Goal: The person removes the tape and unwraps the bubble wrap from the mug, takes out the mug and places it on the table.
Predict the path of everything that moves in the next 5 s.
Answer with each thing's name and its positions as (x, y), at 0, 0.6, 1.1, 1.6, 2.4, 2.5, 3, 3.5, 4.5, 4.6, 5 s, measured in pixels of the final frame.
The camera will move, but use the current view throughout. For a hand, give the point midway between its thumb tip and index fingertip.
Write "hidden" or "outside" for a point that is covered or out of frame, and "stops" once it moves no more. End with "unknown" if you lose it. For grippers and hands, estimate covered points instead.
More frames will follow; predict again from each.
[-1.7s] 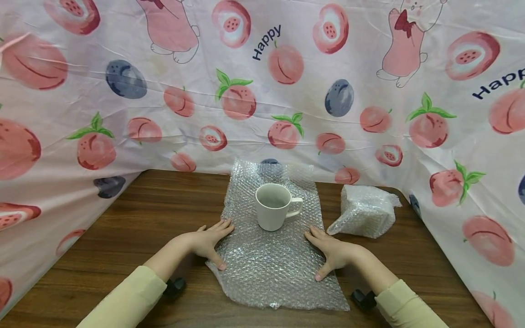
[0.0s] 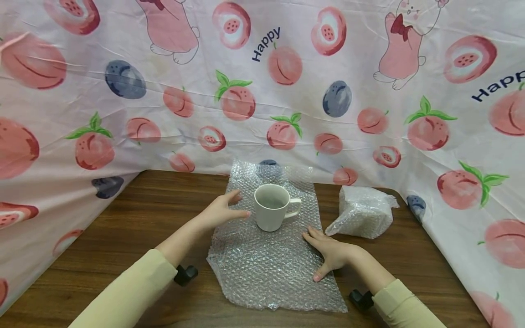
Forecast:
white ceramic mug: (272, 208) (272, 208) (271, 207) (271, 207) (271, 207) (271, 207) (271, 207) (271, 207) (260, 204) (259, 204) (255, 203)
left hand: (236, 200) (249, 199) (254, 200) (256, 199) (260, 201) (260, 201) (260, 201) (261, 201) (249, 197) (248, 197) (244, 196)

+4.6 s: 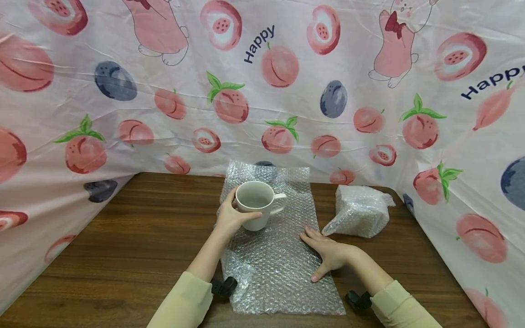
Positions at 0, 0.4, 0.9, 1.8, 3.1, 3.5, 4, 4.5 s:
white ceramic mug: (255, 205) (250, 204) (243, 200) (215, 189) (188, 194) (185, 195) stops
left hand: (244, 198) (239, 197) (231, 192) (203, 183) (178, 186) (175, 188) (175, 191) (173, 191)

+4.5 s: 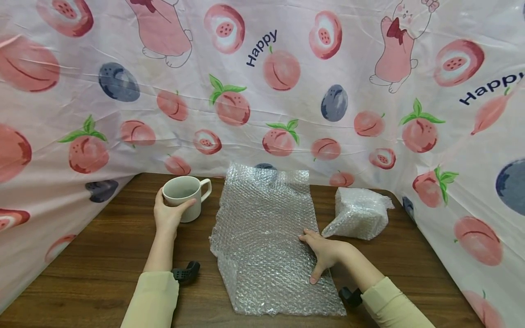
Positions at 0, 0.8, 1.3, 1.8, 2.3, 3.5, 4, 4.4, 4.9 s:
left hand: (173, 192) (170, 194) (169, 193) (166, 194) (166, 191) (209, 185) (242, 184) (262, 185) (283, 188)
right hand: (293, 256) (294, 255) (292, 252) (290, 251) (290, 251) (302, 240) (310, 229) (321, 219) (340, 210)

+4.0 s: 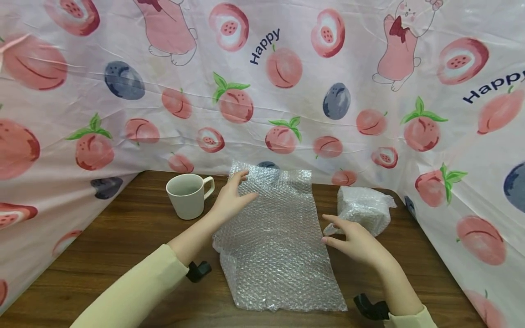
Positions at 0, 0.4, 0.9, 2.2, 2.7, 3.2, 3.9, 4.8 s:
left hand: (244, 181) (265, 183) (285, 186) (310, 193) (320, 201) (325, 203) (330, 207) (338, 211)
right hand: (312, 226) (323, 217) (342, 207) (373, 202) (379, 203) (381, 208) (374, 213) (363, 216)

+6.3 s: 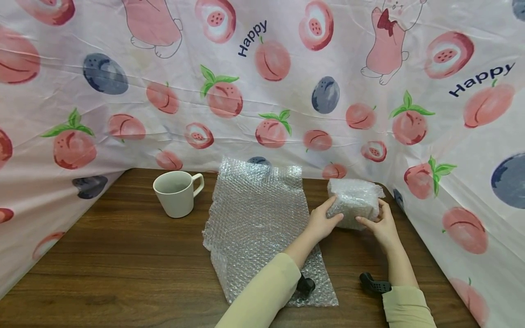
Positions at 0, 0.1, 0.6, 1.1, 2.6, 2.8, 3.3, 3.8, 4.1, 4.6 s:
bubble-wrapped mug: (354, 204) (353, 203) (348, 199) (345, 194) (319, 192) (313, 191) (300, 190) (287, 193) (282, 195) (276, 198)
left hand: (329, 203) (329, 203) (324, 199) (320, 194) (294, 189) (288, 187) (273, 185) (262, 188) (258, 191) (251, 194)
right hand: (354, 207) (354, 207) (350, 203) (347, 199) (321, 195) (317, 193) (302, 192) (290, 196) (284, 199) (279, 201)

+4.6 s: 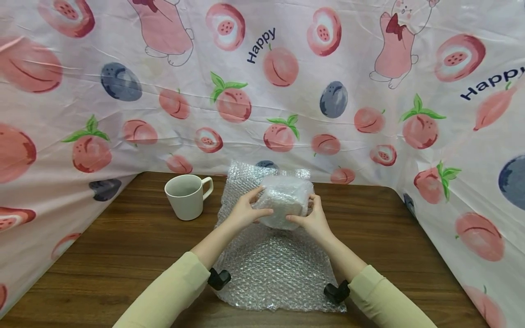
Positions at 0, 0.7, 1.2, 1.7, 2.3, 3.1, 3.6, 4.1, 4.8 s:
left hand: (260, 197) (256, 200) (254, 202) (252, 204) stops
right hand: (287, 205) (283, 207) (281, 209) (280, 210) (279, 210) (285, 208) (290, 203) (275, 205) (262, 209)

